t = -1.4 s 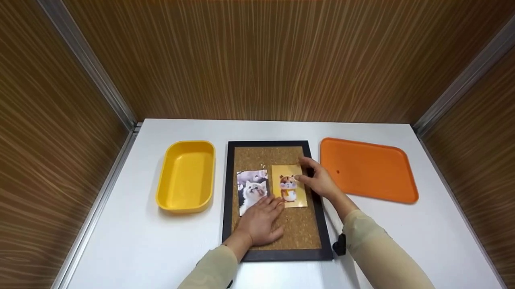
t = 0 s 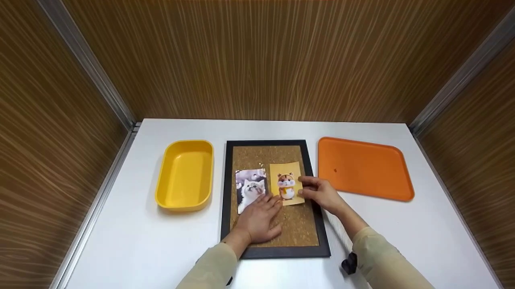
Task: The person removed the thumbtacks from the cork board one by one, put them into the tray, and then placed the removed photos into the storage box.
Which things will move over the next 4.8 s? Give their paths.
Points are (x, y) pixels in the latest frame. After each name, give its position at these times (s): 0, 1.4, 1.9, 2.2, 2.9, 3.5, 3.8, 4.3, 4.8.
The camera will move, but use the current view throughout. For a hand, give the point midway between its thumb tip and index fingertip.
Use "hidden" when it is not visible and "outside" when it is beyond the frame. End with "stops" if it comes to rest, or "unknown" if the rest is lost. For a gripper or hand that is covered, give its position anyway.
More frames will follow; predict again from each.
yellow hamster photo: (286, 184) (288, 182) (289, 179) (289, 179) (290, 179) (290, 171) (288, 168) (277, 160) (256, 154)
left hand: (287, 210) (284, 207) (264, 191) (251, 182) (217, 175) (195, 181) (187, 184) (180, 188) (174, 189)
right hand: (303, 183) (305, 187) (306, 185) (306, 185) (307, 184) (308, 178) (305, 175) (295, 168) (275, 162)

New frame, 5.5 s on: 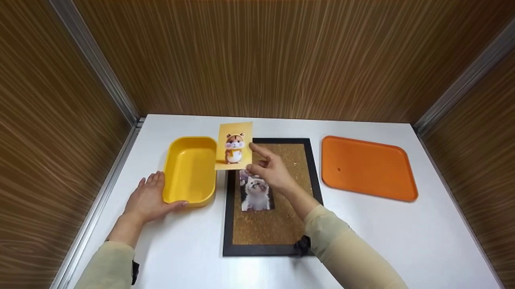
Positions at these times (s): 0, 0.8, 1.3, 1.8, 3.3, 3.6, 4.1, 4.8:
yellow hamster photo: (234, 146) (212, 141) (200, 149) (196, 156) (186, 169) (185, 171) stops
right hand: (254, 154) (231, 148) (217, 155) (211, 161) (200, 172) stops

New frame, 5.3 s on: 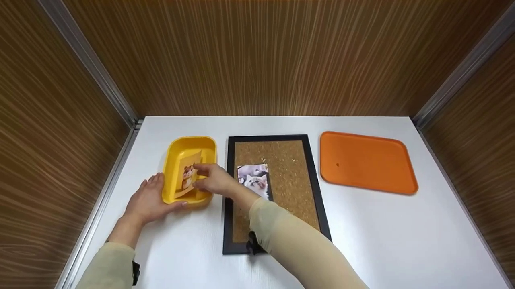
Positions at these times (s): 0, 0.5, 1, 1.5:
right hand: (198, 173) (201, 168) (211, 157) (231, 146)

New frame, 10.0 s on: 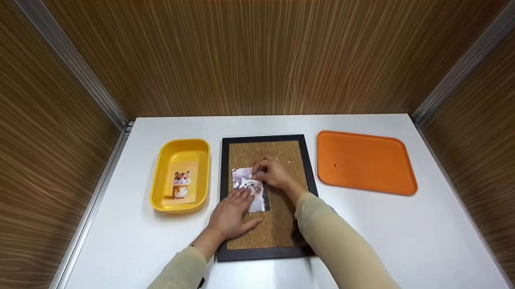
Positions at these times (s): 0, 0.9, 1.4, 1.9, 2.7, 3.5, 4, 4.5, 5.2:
small metal thumbtack: (253, 174) (253, 174) (254, 174) (253, 174) (255, 174) (256, 173) (256, 170) (258, 168) (262, 165)
right hand: (258, 173) (257, 172) (258, 171) (259, 172) (259, 172) (260, 170) (261, 166) (262, 165) (268, 162)

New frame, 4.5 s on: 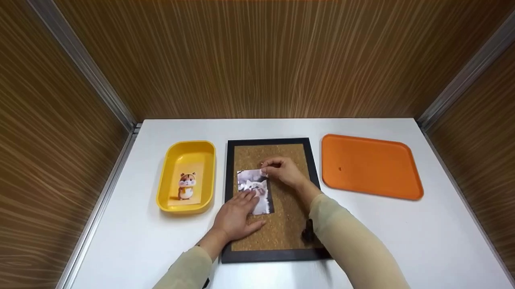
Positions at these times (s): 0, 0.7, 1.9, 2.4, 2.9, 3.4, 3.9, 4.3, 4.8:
small metal thumbtack: (262, 170) (266, 167) (294, 156) (308, 153) (325, 150) (342, 152) (352, 156) (355, 162) (357, 166)
right hand: (267, 167) (272, 165) (299, 154) (313, 151) (330, 148) (347, 150) (357, 154) (360, 160) (362, 163)

